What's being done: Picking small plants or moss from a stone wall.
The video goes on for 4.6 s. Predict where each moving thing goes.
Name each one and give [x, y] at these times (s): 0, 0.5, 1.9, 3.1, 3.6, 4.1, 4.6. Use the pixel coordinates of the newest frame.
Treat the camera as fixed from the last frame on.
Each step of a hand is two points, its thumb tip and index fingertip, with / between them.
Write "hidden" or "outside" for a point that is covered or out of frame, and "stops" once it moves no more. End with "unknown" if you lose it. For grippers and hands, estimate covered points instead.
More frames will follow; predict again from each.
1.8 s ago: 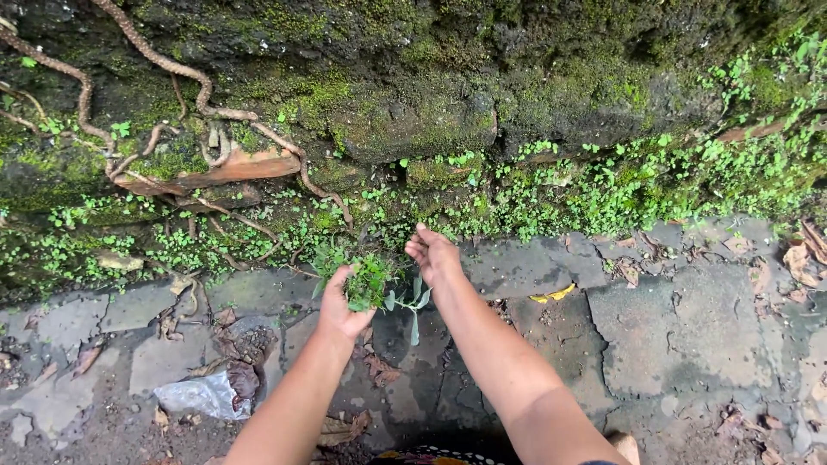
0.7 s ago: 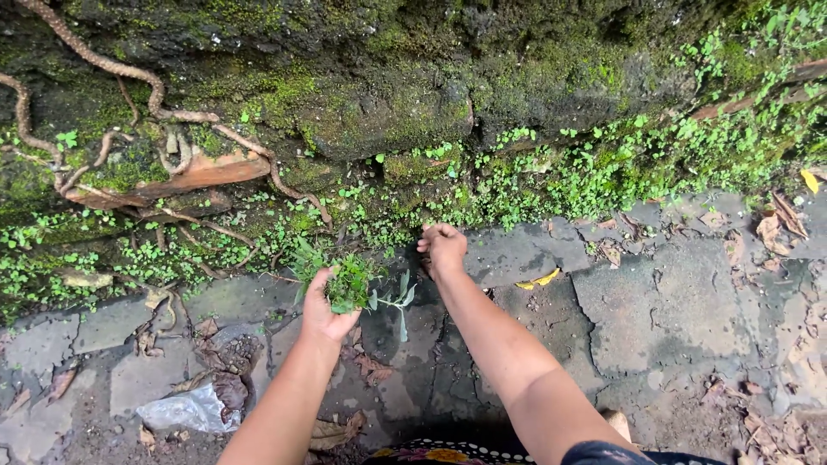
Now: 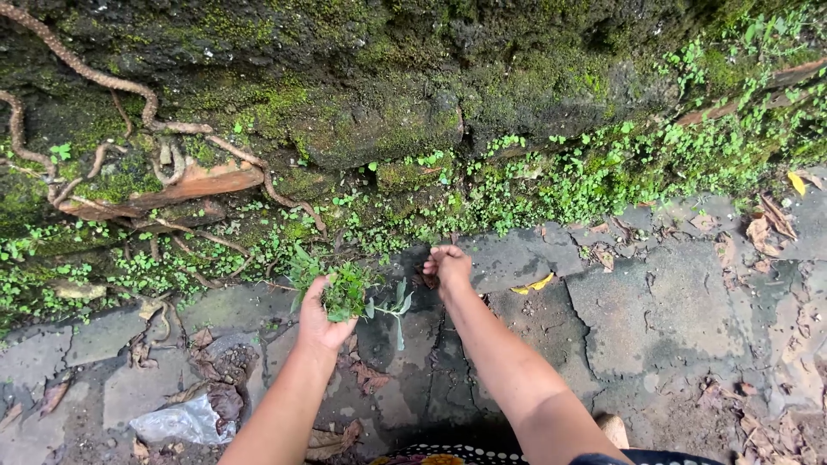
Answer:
right hand: [436, 247]/[435, 250] [435, 240]/[435, 244] [422, 230]/[425, 231] [429, 240]/[430, 240] [484, 220]/[486, 223] [486, 231]/[501, 225] [495, 234]/[510, 228]

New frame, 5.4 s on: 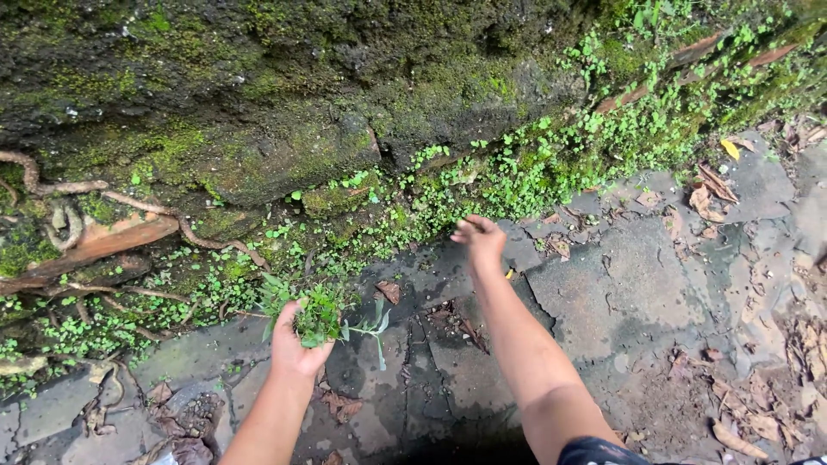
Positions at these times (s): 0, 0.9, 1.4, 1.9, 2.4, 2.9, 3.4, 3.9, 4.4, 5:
bunch of leafy green plants: [317, 314] [313, 312] [313, 315] [314, 317] [320, 312] [317, 311] [319, 312] [323, 311] [367, 294] [430, 280]
left hand: [303, 304]/[306, 297] [301, 302]/[303, 294] [300, 303]/[304, 294] [300, 308]/[306, 303] [306, 302]/[312, 296] [300, 300]/[308, 297] [302, 301]/[307, 296] [306, 303]/[311, 297] [356, 280]/[362, 275] [416, 268]/[418, 264]
right hand: [463, 220]/[468, 218] [488, 213]/[488, 213] [488, 215]/[487, 218] [475, 234]/[467, 232] [502, 173]/[517, 151] [524, 188]/[525, 183] [508, 190]/[508, 185] [450, 180]/[450, 177] [544, 185]/[540, 195] [486, 215]/[487, 219]

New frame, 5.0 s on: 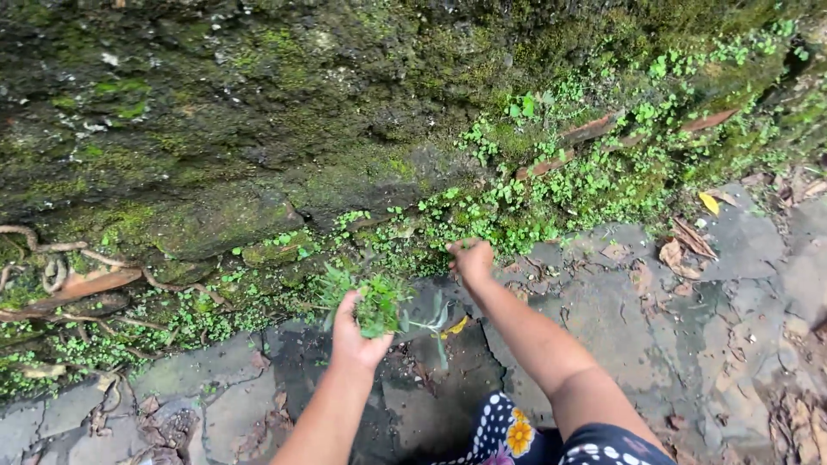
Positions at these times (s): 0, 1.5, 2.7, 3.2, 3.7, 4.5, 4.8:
bunch of leafy green plants: [375, 304] [404, 296] [405, 296] [401, 296] [400, 296] [392, 300] [390, 301]
small tuft of moss and sprouts: hidden [519, 255] [511, 239] [518, 246] [521, 252] [506, 260] [507, 259]
left hand: [362, 291]/[367, 287] [396, 284]/[397, 276] [395, 285]/[395, 281] [391, 285]/[391, 281] [390, 286]/[389, 282] [383, 290]/[385, 285] [380, 290]/[381, 285]
right hand: [451, 247]/[453, 250] [504, 254]/[509, 256] [505, 239]/[506, 224] [503, 248]/[505, 241] [511, 249]/[511, 246] [493, 260]/[500, 256] [500, 259]/[503, 258]

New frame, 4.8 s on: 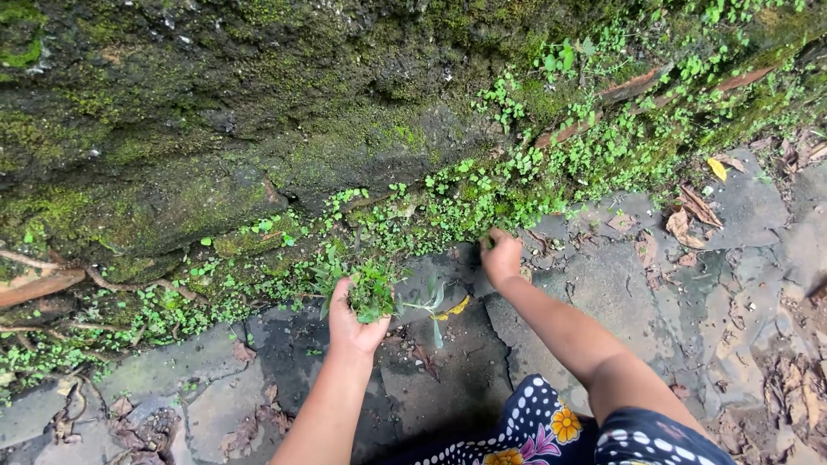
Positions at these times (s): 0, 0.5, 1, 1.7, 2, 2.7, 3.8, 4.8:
bunch of leafy green plants: [368, 291] [372, 292] [375, 290] [376, 289] [376, 287] [383, 284] stops
small tuft of moss and sprouts: [488, 242] [488, 239] [497, 236] [510, 221] [525, 241] [514, 230] [537, 235] [553, 216]
left hand: [358, 280]/[358, 274] [360, 280]/[360, 275] [366, 279]/[363, 273] [368, 279]/[365, 272] [366, 276]/[365, 268] [374, 273]/[373, 268] [371, 268]/[371, 262] [371, 267]/[372, 261]
right hand: [482, 241]/[485, 240] [479, 242]/[483, 240] [483, 233]/[490, 233] [494, 213]/[506, 219] [509, 234]/[510, 237] [497, 226]/[506, 223] [526, 229]/[535, 228] [548, 213]/[551, 206]

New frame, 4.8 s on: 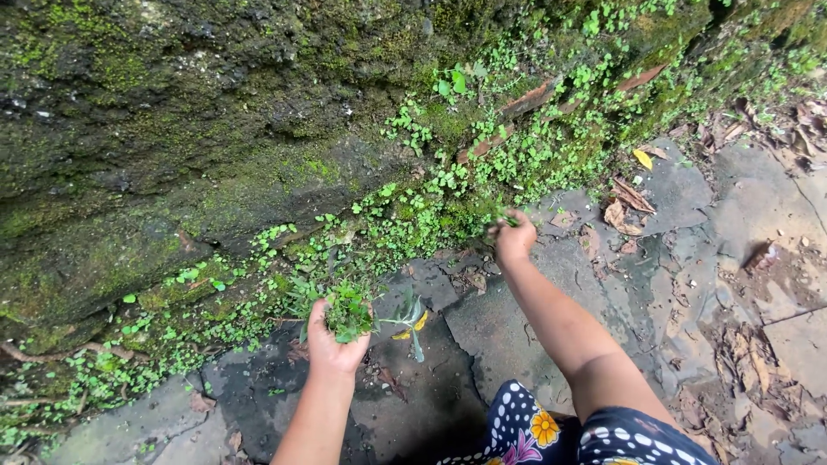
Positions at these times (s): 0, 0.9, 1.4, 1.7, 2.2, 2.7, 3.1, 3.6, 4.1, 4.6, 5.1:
bunch of leafy green plants: [346, 310] [349, 312] [348, 312] [351, 315] [352, 311] [347, 312] [341, 320] [346, 321] [340, 329] [334, 326] [331, 322]
small tuft of moss and sprouts: [508, 221] [495, 230] [495, 245] [478, 234] [484, 239] [354, 287] [335, 294] hidden hidden hidden hidden
left hand: [334, 300]/[335, 293] [338, 302]/[340, 294] [335, 301]/[337, 294] [338, 304]/[339, 296] [343, 301]/[342, 293] [342, 292]/[347, 289] [328, 297]/[337, 295] [325, 302]/[350, 295] [334, 309]/[345, 302] [325, 317]/[328, 307] [320, 315]/[322, 306]
right hand: [502, 218]/[504, 212] [483, 231]/[495, 225] [491, 246]/[494, 242] [468, 239]/[481, 232] [474, 244]/[476, 235] [356, 299]/[345, 277] [344, 312]/[331, 285] [363, 311]/[344, 298] [352, 317]/[345, 306] [393, 213]/[402, 206] [394, 217]/[385, 208]

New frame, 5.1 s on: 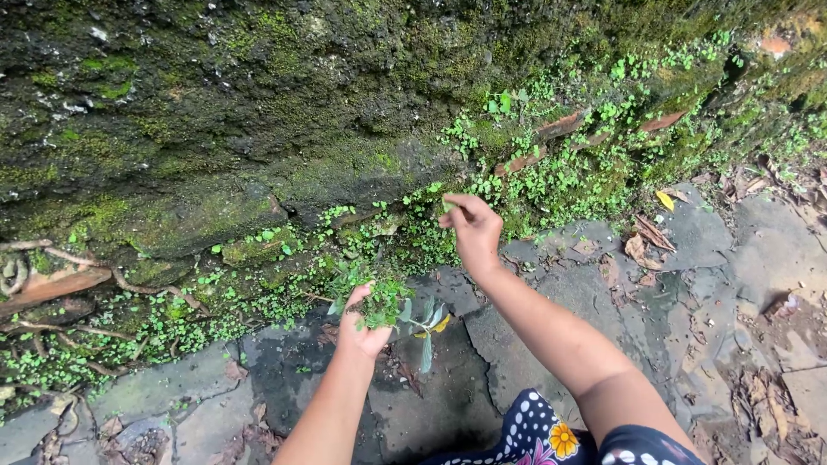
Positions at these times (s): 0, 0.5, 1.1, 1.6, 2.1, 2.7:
right hand: [451, 208]/[445, 199] [443, 191]/[442, 190] [470, 186]/[473, 183] [470, 187]/[473, 180] [482, 179]/[488, 176] [488, 175]/[492, 173]

